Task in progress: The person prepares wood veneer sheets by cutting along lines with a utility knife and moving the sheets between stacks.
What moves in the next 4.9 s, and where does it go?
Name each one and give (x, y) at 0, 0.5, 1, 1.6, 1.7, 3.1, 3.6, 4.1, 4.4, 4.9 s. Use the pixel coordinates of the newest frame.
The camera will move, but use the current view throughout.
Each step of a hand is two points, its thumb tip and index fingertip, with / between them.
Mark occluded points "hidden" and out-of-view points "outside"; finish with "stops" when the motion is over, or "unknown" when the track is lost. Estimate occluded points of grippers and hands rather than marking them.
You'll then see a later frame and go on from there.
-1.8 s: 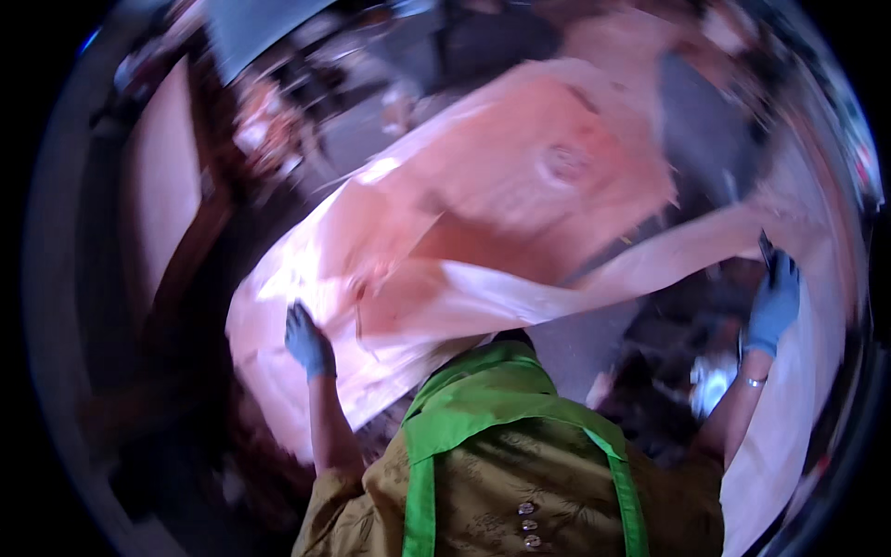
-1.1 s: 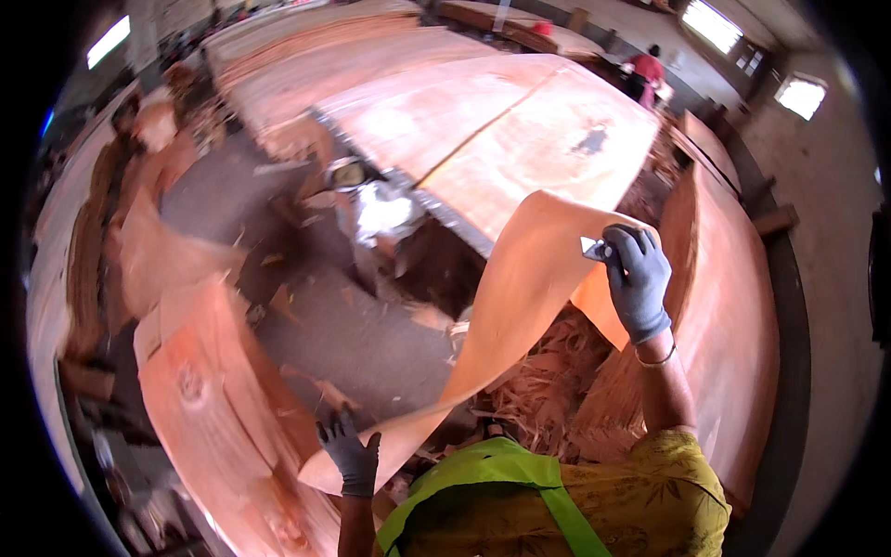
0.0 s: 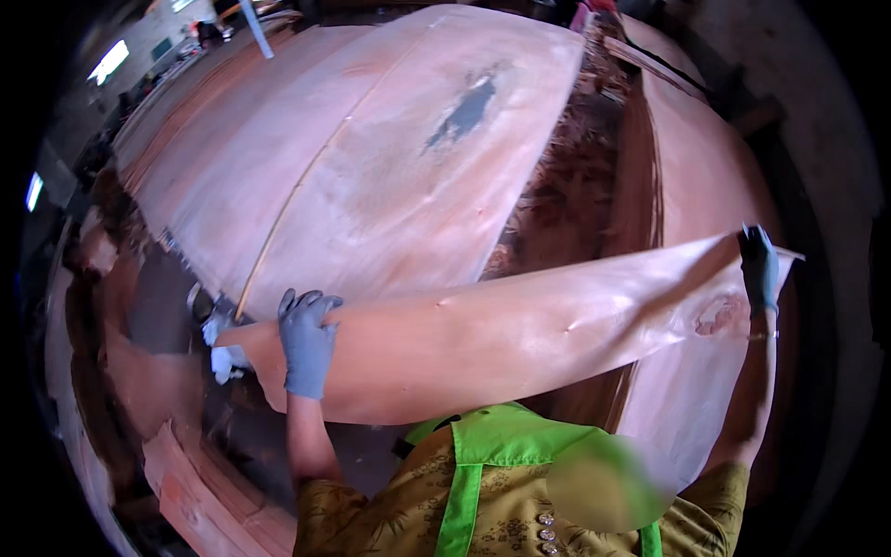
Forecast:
long reddish veneer sheet: (494, 334) (537, 229) (525, 204) (516, 207) (513, 204) (472, 203) (460, 199) stops
utility knife: (746, 237) (668, 106) (627, 67) (601, 64) (591, 64) (500, 101) (443, 207) (377, 267) (454, 233) (485, 192)
left hand: (330, 321)/(334, 306) (370, 250)/(366, 249) (401, 233)/(393, 237) (387, 258)/(380, 257) (384, 262)/(378, 260) (469, 170)/(462, 167) (415, 269)/(401, 268) (407, 259)/(381, 268) (404, 267)/(380, 270) (464, 202)/(440, 199)
right hand: (744, 234)/(743, 235) (671, 110)/(669, 107) (628, 69)/(629, 69) (598, 65)/(596, 64) (589, 65)/(587, 65) (510, 103)/(500, 102) (450, 205)/(429, 196) (391, 264)/(388, 263) (464, 226)/(458, 229) (493, 187)/(488, 189)

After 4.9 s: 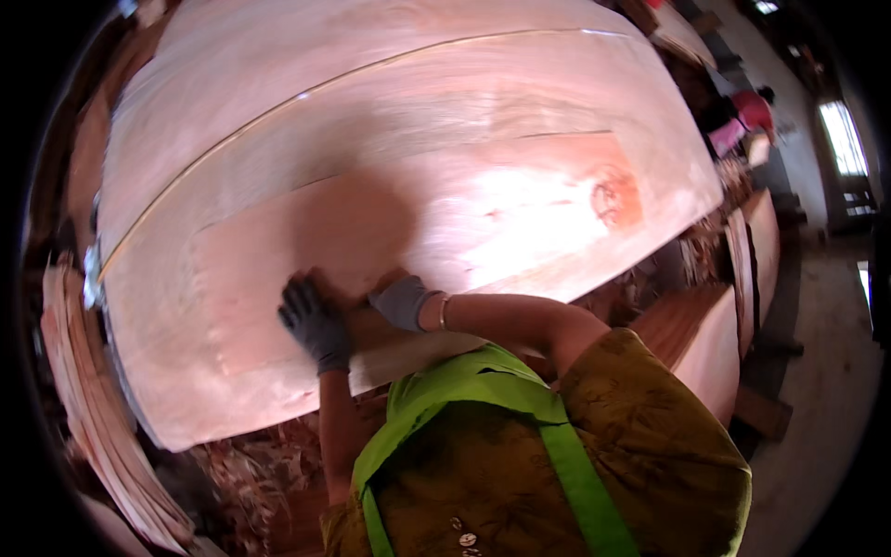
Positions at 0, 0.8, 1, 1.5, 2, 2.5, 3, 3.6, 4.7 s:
utility knife: (370, 297) (511, 240) (554, 210) (638, 170) (467, 202) (342, 223) (215, 289) (255, 228) (428, 164)
left hand: (328, 298)/(303, 276) (439, 247)/(422, 222) (431, 254)/(415, 229) (434, 254)/(415, 231) (456, 239)/(428, 219) (241, 294)/(231, 284) (239, 302)/(223, 294) (237, 273)/(214, 262) (392, 179)/(382, 153)
right hand: (383, 300)/(381, 293) (525, 234)/(518, 230) (564, 209)/(556, 206) (643, 172)/(636, 169) (474, 203)/(459, 192) (350, 225)/(346, 218) (223, 278)/(225, 274) (265, 222)/(270, 218) (441, 166)/(438, 166)

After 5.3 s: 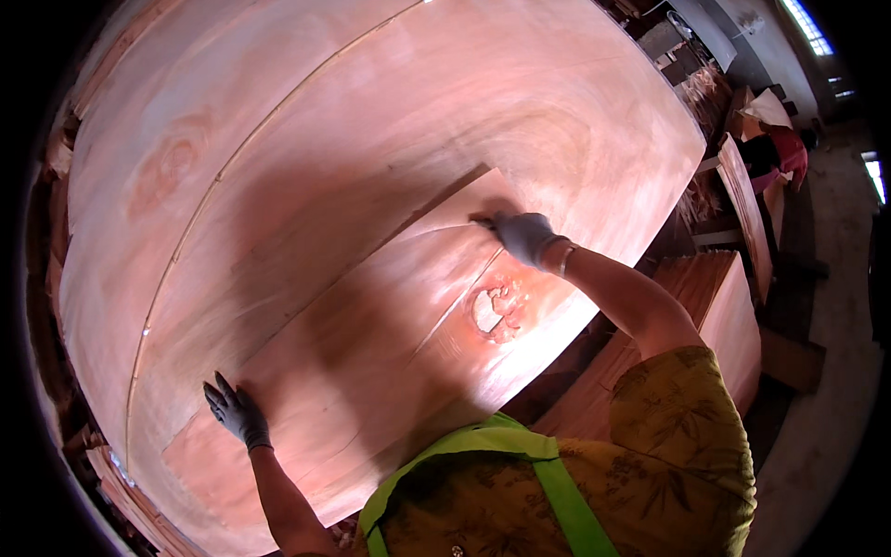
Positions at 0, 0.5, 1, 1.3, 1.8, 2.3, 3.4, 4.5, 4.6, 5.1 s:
utility knife: (487, 223) (544, 229) (469, 171) (483, 173) (520, 396) (447, 363) (499, 316) (598, 413) (545, 395) (313, 339)
narrow veneer offcut: (404, 230) (404, 230) (355, 261) (352, 266) (324, 367) (291, 420) (291, 420) (291, 420) (291, 420) (199, 420)
knotted veneer offcut: (439, 383) (439, 383) (439, 383) (439, 383) (439, 383) (439, 383) (408, 408) (419, 437) (390, 466) (291, 534)
left hand: (233, 389)/(214, 373) (236, 384)/(215, 370) (237, 383)/(215, 369) (238, 383)/(215, 369) (237, 379)/(205, 376) (237, 375)/(206, 370) (235, 383)/(209, 373) (240, 379)/(210, 370) (241, 378)/(211, 371) (247, 389)/(237, 377)
right hand: (496, 229)/(492, 221) (551, 236)/(552, 229) (495, 182)/(482, 167) (495, 177)/(490, 172) (519, 410)/(514, 405) (476, 366)/(466, 349) (507, 327)/(511, 318) (580, 415)/(585, 408) (544, 394)/(550, 377) (319, 338)/(312, 322)

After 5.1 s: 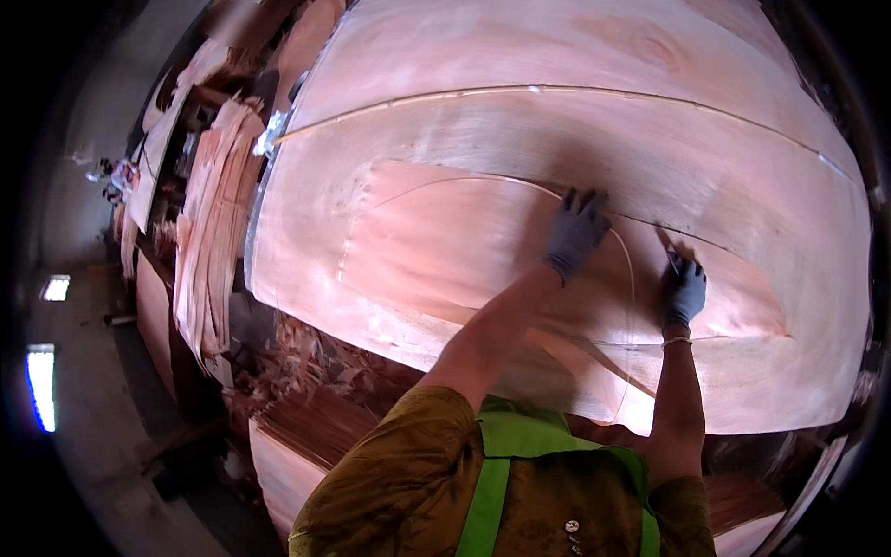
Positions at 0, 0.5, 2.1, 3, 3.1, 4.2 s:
utility knife: (672, 259) (684, 258) (690, 244) outside outside hidden
narrow veneer offcut: (536, 185) (443, 293) hidden hidden hidden hidden
white tape strip: hidden hidden hidden outside outside (241, 184)
left hand: (601, 224)/(604, 209) (506, 337)/(517, 313) (399, 296)/(387, 264) (315, 166)/(312, 147) (305, 152)/(300, 133) (204, 186)/(212, 179)
right hand: (679, 264)/(685, 251) (689, 264)/(696, 256) (695, 255)/(697, 252) outside outside (295, 225)/(303, 197)

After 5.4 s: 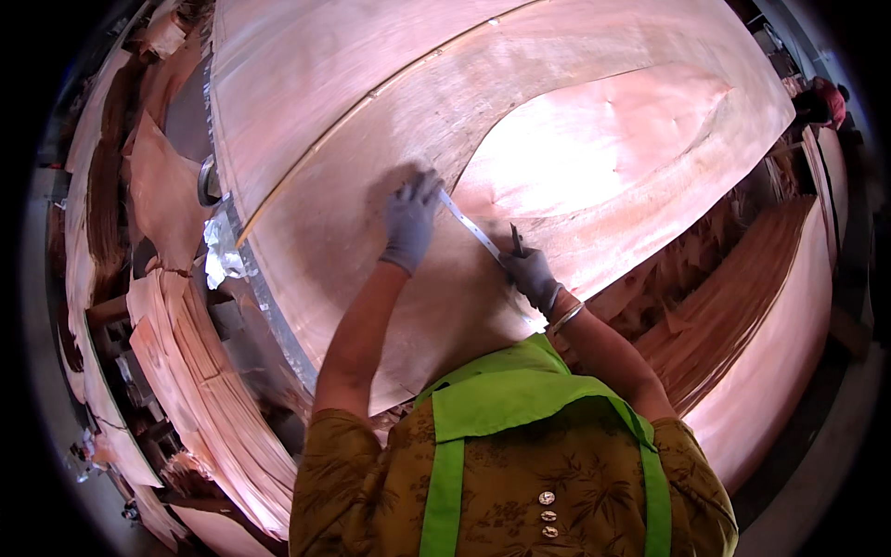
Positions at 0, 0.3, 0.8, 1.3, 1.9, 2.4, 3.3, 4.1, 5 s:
utility knife: (517, 242) (517, 248) (593, 240) (605, 214) (616, 162) (554, 86) (646, 68) (710, 122) (732, 92)
white tape strip: (473, 230) (480, 247) (561, 248) (594, 231) (601, 169) (547, 108) (633, 76) (701, 118) (721, 94)
left hand: (434, 206)/(441, 186) (441, 233)/(463, 222) (435, 205)/(461, 180) (574, 231)/(586, 213) (541, 162)/(545, 149) (525, 121)/(529, 103) (615, 102)/(614, 88) (668, 95)/(666, 78) (709, 91)/(717, 89)
right hand: (500, 252)/(503, 266) (497, 263)/(496, 273) (571, 249)/(561, 246) (596, 233)/(591, 215) (610, 175)/(607, 179) (545, 97)/(547, 105) (643, 80)/(638, 81) (709, 128)/(705, 124) (725, 92)/(723, 96)

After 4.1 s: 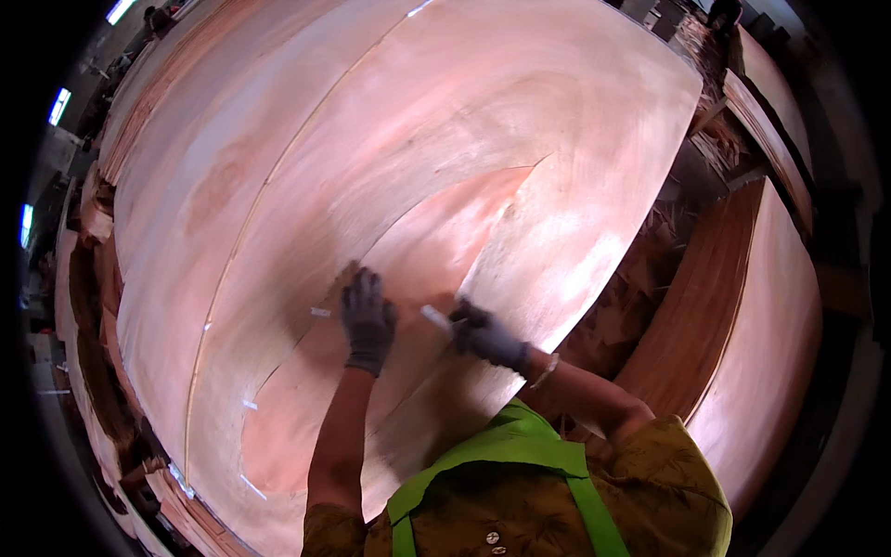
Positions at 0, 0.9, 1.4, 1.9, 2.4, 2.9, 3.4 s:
utility knife: (464, 309) (548, 169) (539, 247) (465, 302) (487, 326) (441, 208) (418, 191)
white tape strip: (439, 320) (526, 189) (515, 249) (446, 325) (437, 276) (429, 229) hidden
left hand: (388, 302)/(379, 277) (501, 199)/(520, 180) (485, 193)/(502, 167) (437, 355)/(430, 332) (456, 333)/(454, 312) (345, 374)/(331, 356) (347, 369)/(336, 355)
right hand: (456, 328)/(450, 323) (531, 182)/(530, 190) (522, 257)/(520, 266) (454, 321)/(453, 315) (467, 333)/(467, 342) (424, 218)/(428, 217) (426, 208)/(439, 196)

